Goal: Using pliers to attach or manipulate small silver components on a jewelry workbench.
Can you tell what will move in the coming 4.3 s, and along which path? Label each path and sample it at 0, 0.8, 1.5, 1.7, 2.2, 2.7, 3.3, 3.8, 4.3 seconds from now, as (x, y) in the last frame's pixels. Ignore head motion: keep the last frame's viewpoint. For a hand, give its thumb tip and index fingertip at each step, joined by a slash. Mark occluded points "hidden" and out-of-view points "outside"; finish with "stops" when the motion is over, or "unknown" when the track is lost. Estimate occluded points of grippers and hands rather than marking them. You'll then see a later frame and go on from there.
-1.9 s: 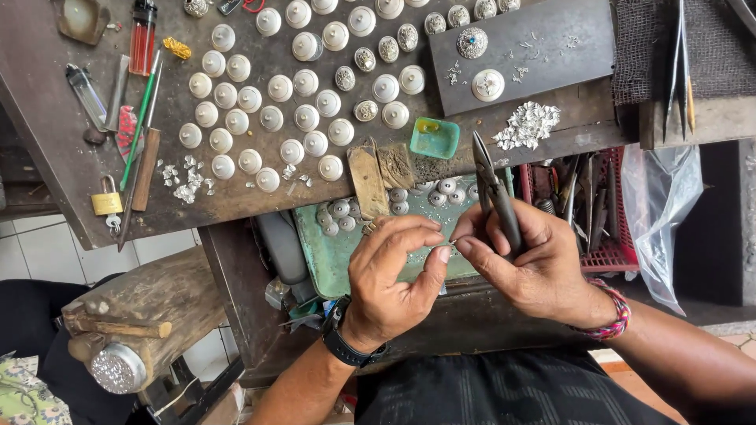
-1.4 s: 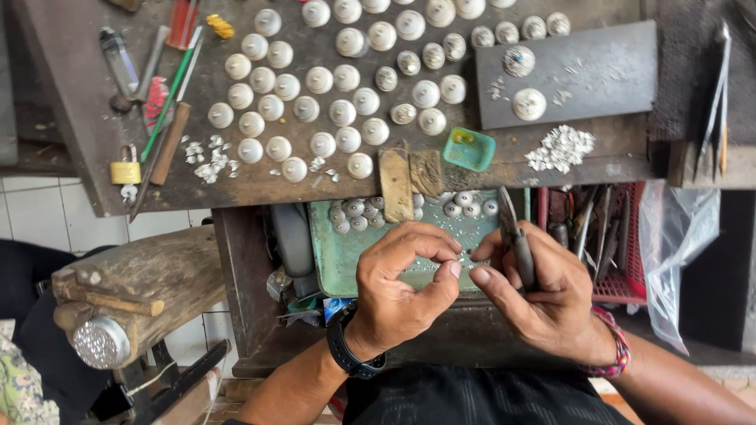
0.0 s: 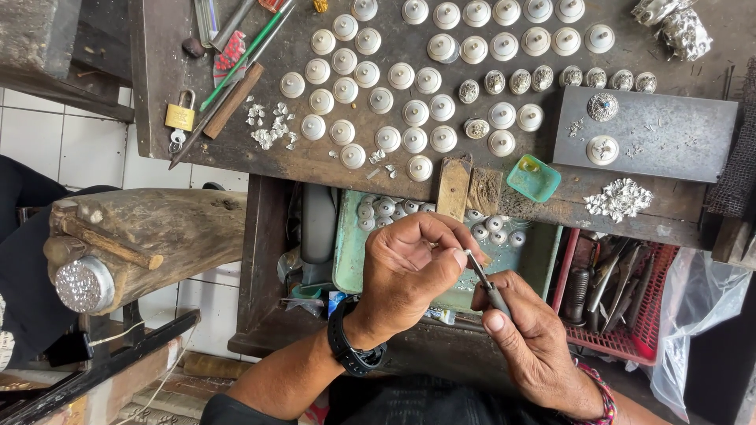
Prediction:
dark metal pliers: (494, 295) (492, 295) (558, 288) (571, 275) (562, 308) (543, 291) (497, 291) stops
tiny silver piece: (467, 251) (467, 252) (503, 285) (518, 293) (516, 290) (498, 271) (467, 252) stops
left hand: (465, 254)/(457, 261) (465, 254)/(458, 260) (496, 285)/(490, 291) (510, 297)/(509, 298) (511, 290)/(513, 290) (489, 269)/(488, 275) (464, 251)/(457, 257) stops
right hand: (494, 314)/(475, 318) (491, 314)/(485, 326) (527, 299)/(538, 311) (536, 282)/(559, 311) (520, 298)/(549, 333) (523, 313)/(532, 320) (501, 314)/(477, 313) (500, 312)/(490, 322) (502, 310)/(522, 332)

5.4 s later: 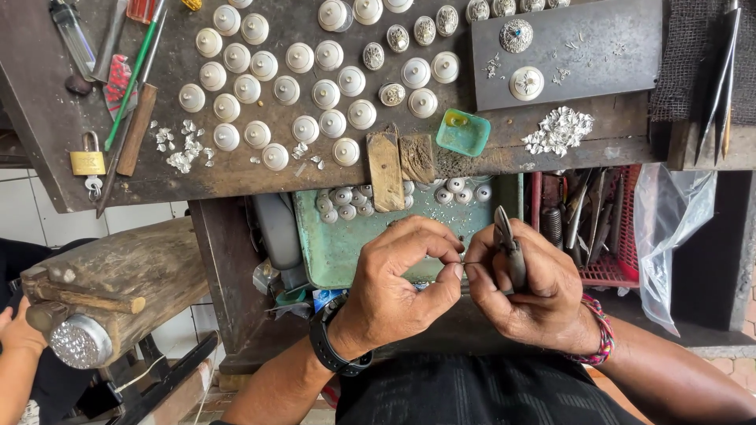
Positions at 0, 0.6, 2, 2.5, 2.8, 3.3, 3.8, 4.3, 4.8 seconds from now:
dark metal pliers: (510, 249) (447, 261) (441, 269) (524, 267) (519, 259) (518, 265) (445, 267) stops
tiny silver piece: (463, 263) (406, 235) (391, 235) (459, 258) (472, 260) (465, 259) (399, 233) stops
left hand: (454, 264)/(453, 266) (401, 240)/(400, 245) (390, 238)/(386, 247) (455, 261)/(451, 264) (469, 259)/(465, 262) (461, 259)/(458, 263) (394, 235)/(390, 241) stops
right hand: (472, 265)/(515, 289) (453, 290)/(441, 298) (442, 291)/(444, 300) (474, 268)/(509, 256) (481, 265)/(524, 285) (474, 264)/(522, 286) (449, 293)/(429, 292) (444, 291)/(438, 297) (444, 289)/(451, 298)

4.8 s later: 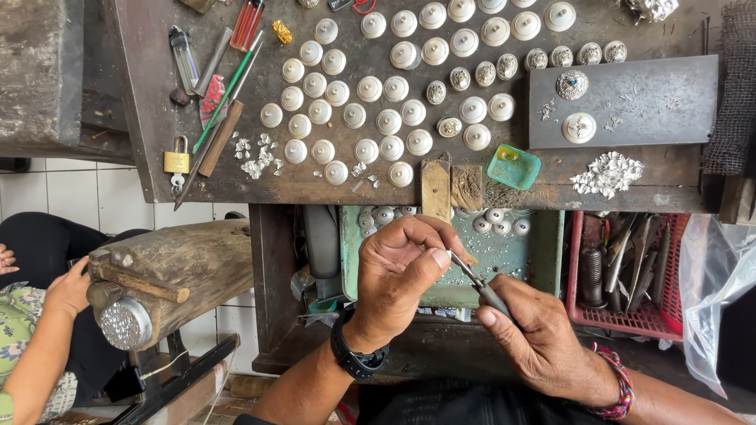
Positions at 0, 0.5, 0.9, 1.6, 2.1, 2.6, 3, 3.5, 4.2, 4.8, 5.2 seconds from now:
dark metal pliers: (488, 294) (555, 319) (620, 271) (696, 188) (703, 190) (687, 202) hidden hidden hidden hidden hidden
tiny silver piece: (450, 253) (520, 292) hidden hidden hidden hidden hidden hidden hidden hidden hidden
left hand: (446, 254)/(441, 259) (515, 287)/(511, 292) (518, 286)/(524, 271) (511, 265)/(520, 261) (516, 254)/(513, 253) (493, 257)/(498, 251) (488, 259)/(466, 273) (459, 240)/(449, 246) (327, 184)/(340, 170) (343, 183)/(359, 170) (353, 191)/(359, 187)
right hand: (485, 312)/(489, 323) (547, 320)/(558, 321) (590, 265)/(605, 276) (660, 178)/(676, 219) (661, 183)/(676, 214) (635, 185)/(641, 236) (623, 204)/(620, 206) unknown

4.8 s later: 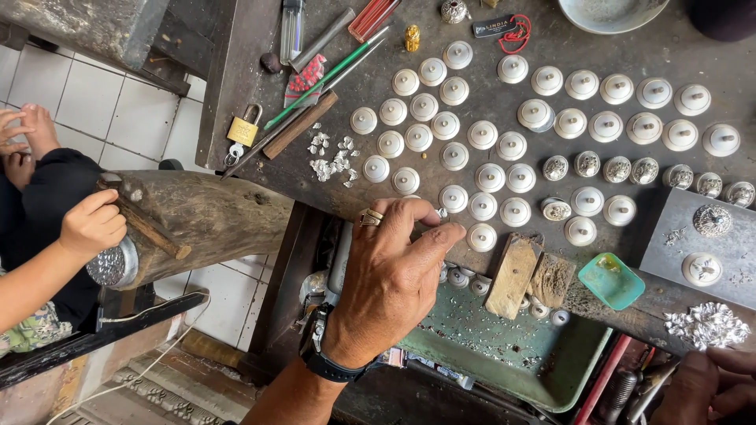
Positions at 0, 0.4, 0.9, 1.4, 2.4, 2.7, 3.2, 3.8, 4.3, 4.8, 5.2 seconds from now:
dark metal pliers: hidden hidden (643, 382) (677, 395) (548, 413) (536, 409) (535, 405) (536, 407) (588, 419) outside outside
tiny silver piece: (443, 213) (446, 219) (530, 316) outside (524, 371) (518, 370) (515, 366) (518, 366) (534, 391) (574, 413) (575, 423)
left hand: (437, 237)/(463, 232) (446, 252)/(456, 252) (604, 419)/outside outside (515, 371)/(515, 375) (509, 369)/(505, 376) (509, 366)/(501, 373) (508, 365)/(504, 373) (523, 391)/(522, 401) (552, 415)/(551, 420) (560, 417)/(563, 424)
right hand: (706, 352)/(708, 358) (699, 354)/(712, 367) (577, 405)/outside (614, 417)/outside outside outside/(505, 416) outside/(508, 424) outside outside (588, 418)/outside outside

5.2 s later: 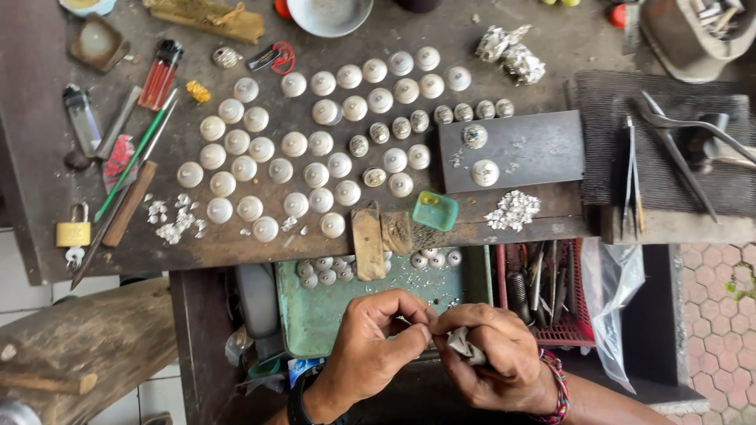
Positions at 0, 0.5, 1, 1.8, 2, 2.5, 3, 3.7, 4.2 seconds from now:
dark metal pliers: (465, 345) (449, 324) (405, 331) (411, 329) (435, 326) (483, 330) (479, 320) (406, 336) (408, 336)
tiny silver piece: (429, 327) (389, 314) (355, 307) (355, 306) (370, 314) (429, 331) (426, 329) (360, 310) (360, 311)
left hand: (425, 330)/(428, 334) (385, 313)/(383, 319) (351, 309)/(347, 315) (352, 307)/(344, 315) (367, 314)/(363, 320) (421, 333)/(418, 339) (416, 329)/(415, 332) (358, 314)/(353, 323) (359, 315)/(352, 321)
right hand: (439, 338)/(472, 352) (427, 345)/(447, 352) (404, 352)/(401, 361) (411, 349)/(420, 356) (417, 348)/(433, 351) (441, 334)/(471, 349) (436, 331)/(471, 350) (409, 362)/(404, 371) (407, 360)/(404, 366)

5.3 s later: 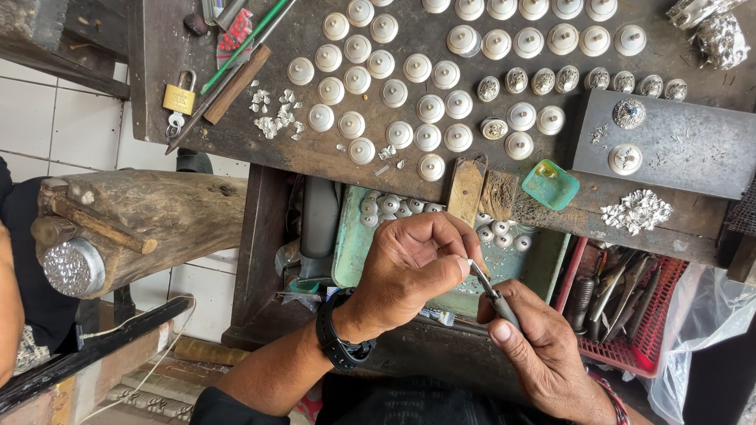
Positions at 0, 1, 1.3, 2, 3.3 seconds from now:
dark metal pliers: (497, 302) (579, 315) (590, 334) (581, 336) (503, 305)
tiny silver piece: (470, 261) (506, 289) (531, 309) (527, 302) (481, 261)
left hand: (468, 266)/(460, 270) (499, 289)/(498, 291) (528, 307)/(522, 309) (522, 300)/(518, 304) (479, 263)/(472, 267)
right hand: (499, 325)/(482, 328) (531, 320)/(554, 342) (538, 316)/(566, 326) (531, 315)/(574, 344) (501, 325)/(492, 331)

